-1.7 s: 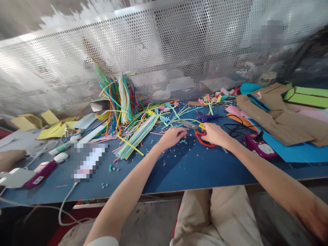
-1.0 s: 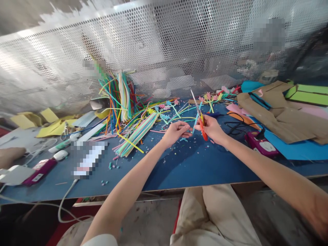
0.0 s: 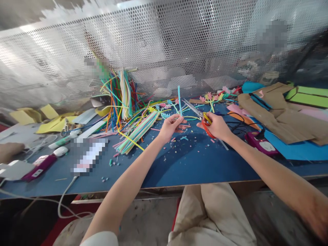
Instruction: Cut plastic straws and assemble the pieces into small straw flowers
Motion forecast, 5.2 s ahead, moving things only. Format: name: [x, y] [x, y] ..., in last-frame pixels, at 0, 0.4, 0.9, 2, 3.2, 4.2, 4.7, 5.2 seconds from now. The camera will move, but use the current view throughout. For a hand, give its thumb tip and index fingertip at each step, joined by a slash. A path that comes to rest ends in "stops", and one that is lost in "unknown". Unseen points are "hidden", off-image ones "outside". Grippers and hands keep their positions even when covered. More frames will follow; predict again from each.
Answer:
scissors with red and yellow handles: [202, 119] [203, 123] [204, 130] [202, 132] [203, 120] [206, 118] [205, 121] [207, 117]
light blue plastic straw: [179, 100] [180, 98] [199, 109] [199, 108] hidden [198, 122] stops
left hand: [184, 118]/[183, 118] [182, 116]/[182, 118] [189, 124]/[189, 124] [189, 124]/[189, 125] [190, 130]/[190, 125] [192, 133]/[191, 130] [184, 139]/[185, 139] [187, 126]/[188, 128]
right hand: [198, 126]/[205, 123] [198, 130]/[205, 127] [197, 138]/[201, 133] [197, 139]/[201, 134] [202, 124]/[206, 123] [197, 124]/[204, 121] stops

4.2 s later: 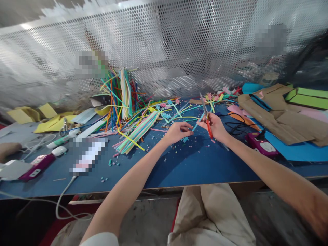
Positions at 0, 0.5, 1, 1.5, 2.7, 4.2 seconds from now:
scissors with red and yellow handles: [207, 118] [205, 121] [208, 118] [205, 119] [204, 126] [200, 130]
light blue plastic straw: [198, 122] [198, 126] [199, 124] [196, 125] [190, 107] [194, 112]
left hand: [193, 133]/[192, 131] [185, 139]/[186, 139] [188, 126]/[189, 128] [193, 128]/[192, 130] [188, 122]/[187, 122] [188, 125]/[188, 125]
right hand: [198, 124]/[204, 122] [198, 124]/[207, 122] [198, 124]/[204, 121] [195, 127]/[202, 124] [197, 134]/[203, 131] [200, 135]/[200, 130]

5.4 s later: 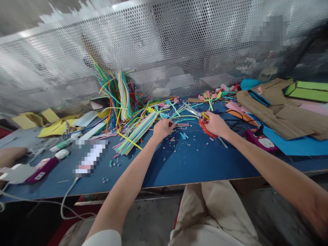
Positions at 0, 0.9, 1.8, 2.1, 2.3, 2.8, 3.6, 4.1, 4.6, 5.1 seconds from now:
left hand: [175, 125]/[172, 126] [189, 126]/[191, 125] [189, 136]/[186, 131] [188, 140]/[184, 133] [187, 139]/[185, 135] [186, 136]/[187, 135] [193, 133]/[193, 132] stops
right hand: [200, 122]/[203, 121] [194, 121]/[199, 119] [200, 125]/[201, 121] [199, 125]/[200, 121] [199, 126]/[199, 122] [199, 126]/[199, 121] [194, 120]/[200, 119] [193, 122]/[199, 121] [193, 123]/[198, 121] [192, 124]/[197, 122]

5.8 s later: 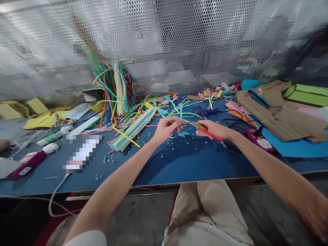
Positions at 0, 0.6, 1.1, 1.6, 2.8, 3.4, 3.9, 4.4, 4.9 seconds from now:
scissors with red and yellow handles: [202, 128] [200, 130] [194, 132] [195, 130] [206, 115] [204, 122] [203, 126] stops
left hand: [183, 122]/[184, 124] [184, 125]/[186, 126] [181, 124]/[181, 128] [182, 124]/[180, 129] [183, 126]/[186, 125] [182, 127]/[181, 127] [168, 119]/[170, 116] [179, 125]/[180, 124] [180, 126]/[181, 125]
right hand: [195, 136]/[200, 132] [194, 139]/[198, 134] [192, 136]/[197, 132] [194, 136]/[197, 132] [203, 120]/[208, 120] [202, 125]/[208, 123] [201, 128]/[204, 122] [244, 124]/[254, 110] [258, 130]/[258, 128]

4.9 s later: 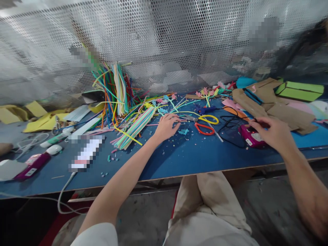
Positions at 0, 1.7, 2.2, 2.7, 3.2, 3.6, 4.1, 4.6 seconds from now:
dark blue hot glue gun: [206, 110] [204, 110] [201, 99] [196, 85] [171, 105] [171, 105] [179, 77] [192, 56]
blue straw flower on a stem: [162, 111] [162, 111] [162, 111] [162, 111] [162, 111] [162, 107] [172, 82] [175, 61]
left hand: [179, 124]/[181, 123] [173, 119]/[166, 110] [172, 121]/[168, 114] [174, 121]/[169, 117] [174, 121]/[169, 117] [174, 121]/[169, 117] [174, 119]/[170, 114] [175, 117]/[172, 112]
right hand: [251, 124]/[251, 123] [208, 112]/[203, 106] unknown

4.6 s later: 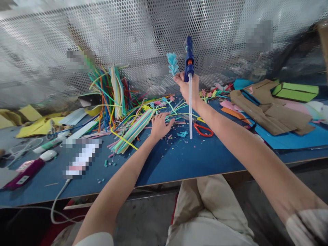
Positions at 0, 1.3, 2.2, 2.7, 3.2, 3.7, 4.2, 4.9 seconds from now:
scissors with red and yellow handles: [199, 126] [199, 126] [199, 131] [199, 122] [204, 107] [203, 110] stops
dark blue hot glue gun: [189, 59] hidden [200, 127] [200, 117] [212, 80] [220, 93] [222, 95] [207, 101]
blue straw flower on a stem: [173, 64] [132, 59] [134, 72] [137, 71] [180, 82] [194, 98] [191, 105] [181, 116]
left hand: [173, 119]/[171, 115] [148, 107]/[155, 110] [145, 106]/[151, 111] [148, 107]/[154, 110] [163, 113]/[165, 111] [170, 118]/[172, 117] [172, 120]/[172, 118] [174, 120]/[174, 119]

